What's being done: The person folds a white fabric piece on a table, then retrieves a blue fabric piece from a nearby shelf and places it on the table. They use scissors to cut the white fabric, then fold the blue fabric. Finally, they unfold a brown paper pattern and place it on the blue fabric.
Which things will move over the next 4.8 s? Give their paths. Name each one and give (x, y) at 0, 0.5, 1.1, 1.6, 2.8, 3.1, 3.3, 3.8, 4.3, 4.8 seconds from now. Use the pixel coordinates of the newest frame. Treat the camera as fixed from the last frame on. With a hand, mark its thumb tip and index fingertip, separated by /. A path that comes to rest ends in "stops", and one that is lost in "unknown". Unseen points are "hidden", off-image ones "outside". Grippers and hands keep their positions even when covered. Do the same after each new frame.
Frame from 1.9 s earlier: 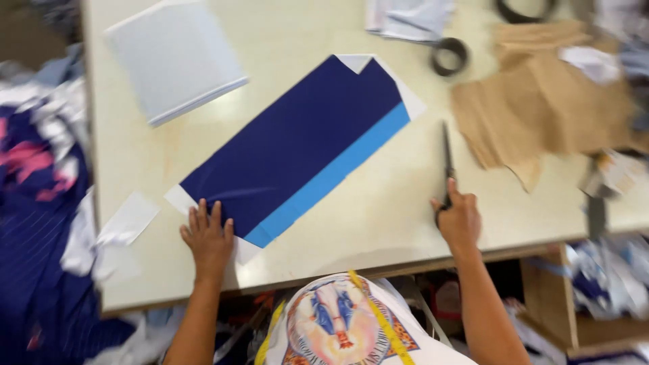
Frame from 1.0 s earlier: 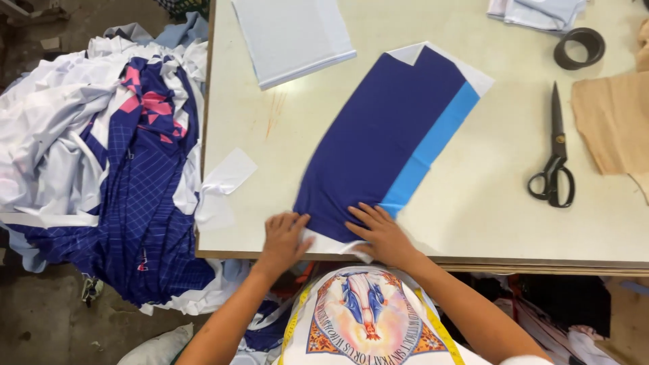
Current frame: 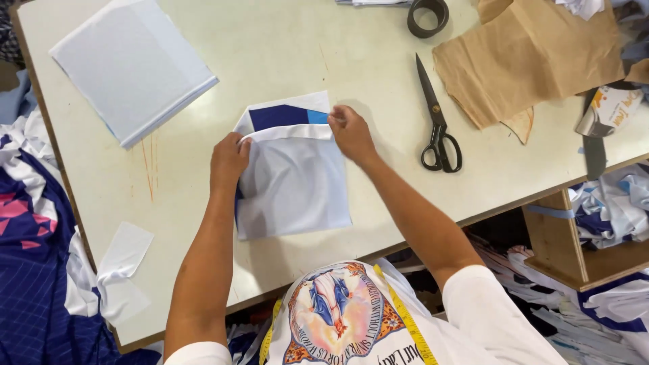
navy fabric piece with blue stripe and pale reverse: (292, 172) (285, 192) (277, 187) (277, 183) (260, 188) (263, 195) (263, 194) (265, 189) stops
left hand: (247, 141)/(244, 145) (234, 171)/(231, 175) (222, 159)/(220, 169) (217, 143)/(214, 157) (256, 165)/(244, 151) (262, 135)/(253, 128) (257, 135)/(253, 135) (250, 139)/(243, 129) (244, 133)/(240, 124) (245, 157)/(246, 158)
right hand: (324, 122)/(326, 113) (331, 196)/(325, 193) (310, 145)/(309, 143) (299, 118)/(299, 116) (334, 207)/(327, 196) (317, 173)/(315, 156) (296, 141)/(297, 116) (269, 141)/(265, 139) (267, 142)/(263, 141) (256, 153)/(250, 149)

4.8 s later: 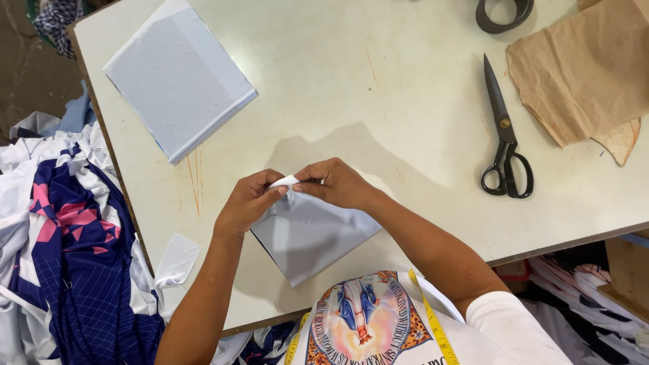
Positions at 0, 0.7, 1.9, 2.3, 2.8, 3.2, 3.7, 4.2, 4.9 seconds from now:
navy fabric piece with blue stripe and pale reverse: (309, 228) (250, 187) (315, 284) outside (237, 286) (245, 278) (245, 277) (217, 294) (190, 314)
left hand: (286, 190)/(286, 189) (181, 158)/(180, 156) (258, 293)/(259, 288) outside (195, 241)/(192, 235) (194, 253)/(188, 243) (207, 231)/(193, 229) (160, 255)/(155, 256) (135, 272)/(127, 263)
right hand: (297, 191)/(291, 185) (276, 143)/(276, 138) (368, 260)/(365, 257) outside (285, 279)/(289, 273) (303, 268)/(306, 267) (297, 276)/(302, 269) (285, 293)/(286, 286) (265, 326)/(264, 324)

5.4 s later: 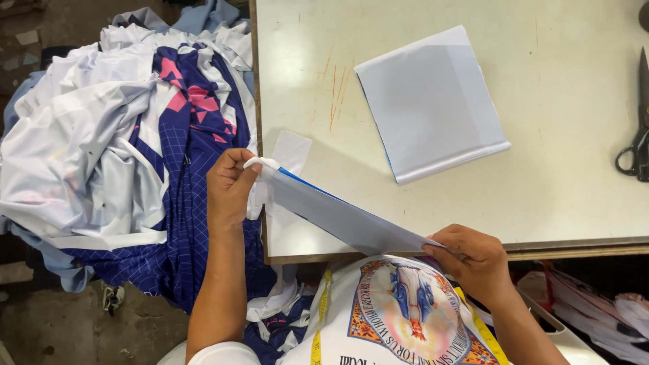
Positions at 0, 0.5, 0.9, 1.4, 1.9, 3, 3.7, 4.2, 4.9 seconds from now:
navy fabric piece with blue stripe and pale reverse: (345, 215) (359, 204) (364, 202) (363, 202) (373, 121) (438, 107) stops
left hand: (260, 164)/(256, 160) (269, 173)/(269, 165) (269, 170)/(270, 161) (260, 158)/(267, 156) (343, 18)/(336, 23) (448, 31)/(449, 33) (446, 34)/(447, 32) (460, 44)/(466, 39) (458, 37)/(461, 28)
right hand: (429, 250)/(426, 245) (459, 232)/(460, 228) (461, 231)/(463, 227) (458, 239)/(461, 233) (459, 192)/(460, 192) (506, 139)/(505, 136) (516, 152)/(504, 140) (494, 161)/(504, 149) (492, 164)/(505, 151)

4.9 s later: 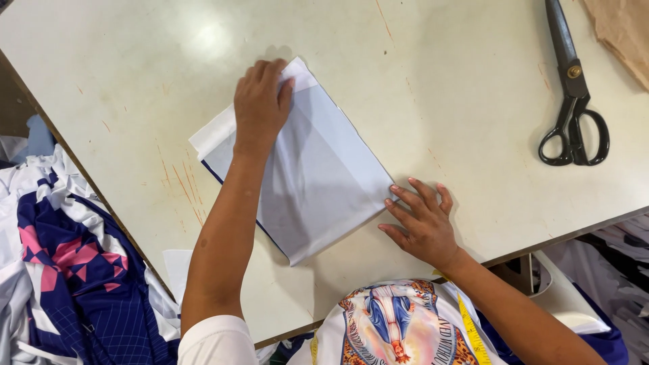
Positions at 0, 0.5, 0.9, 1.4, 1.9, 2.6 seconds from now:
left hand: (283, 79)/(280, 69) (344, 218)/(344, 193) (304, 177)/(298, 150) (289, 167)/(275, 141) (311, 176)/(299, 148) (314, 265)/(317, 238)
right hand: (378, 224)/(387, 205) (382, 223)/(384, 206) (316, 137)/(308, 113) (308, 148)/(311, 110) (402, 209)/(386, 195) (412, 237)/(401, 221)

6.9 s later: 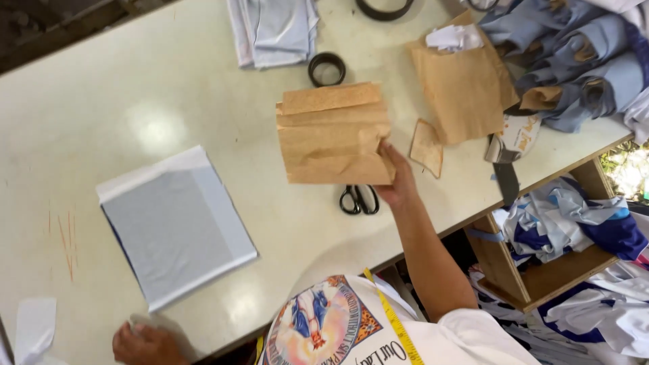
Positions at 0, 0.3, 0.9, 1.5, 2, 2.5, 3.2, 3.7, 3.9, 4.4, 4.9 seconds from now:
brown paper pattern: (335, 135) (317, 211) outside (224, 361) outside outside (166, 312) (176, 304) (167, 309) (163, 317) (139, 355)
left hand: (133, 326)/(128, 324) (132, 336)/(121, 330) outside (215, 364)/(212, 340) outside outside (117, 317)/(116, 325) (135, 312)/(128, 300) (120, 323)/(110, 308) (114, 337)/(104, 321) outside
right hand: (384, 144)/(375, 142) (358, 227)/(350, 224) outside outside/(216, 364) (217, 332)/(202, 317) (176, 272)/(137, 295) (182, 295)/(178, 282) (184, 283)/(181, 265) (192, 280)/(185, 261) (189, 254)/(188, 249) (168, 321)/(170, 313)

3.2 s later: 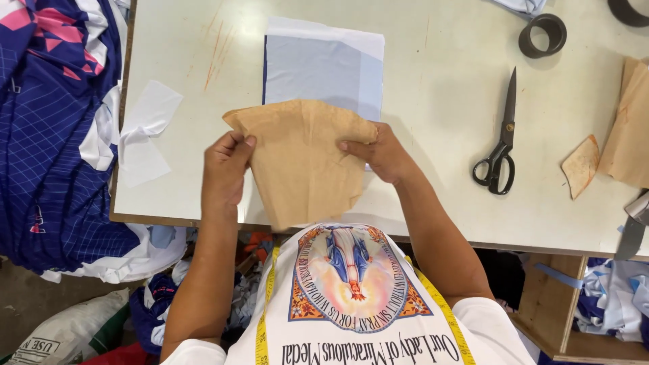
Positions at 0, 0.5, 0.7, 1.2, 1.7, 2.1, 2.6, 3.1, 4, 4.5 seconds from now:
brown paper pattern: (304, 157) (310, 156) (298, 157) (280, 164) (248, 183) (294, 168) (379, 171) (399, 179) (383, 182) (414, 198)
left hand: (253, 136)/(250, 142) (265, 143)/(260, 130) (248, 144)/(242, 127) (237, 153)/(233, 135) (203, 173)/(196, 162) (209, 176)/(202, 155) (248, 184)/(248, 168) (369, 231)/(376, 192) (327, 215)/(329, 194) (409, 201)/(416, 165)
right hand: (336, 149)/(337, 136) (346, 139)/(345, 122) (347, 142)/(345, 122) (357, 117)/(360, 112) (291, 168)/(290, 164) (343, 155)/(341, 152) (464, 199)/(460, 194) (473, 197)/(474, 187) (416, 150)/(419, 147) (428, 171)/(447, 149)

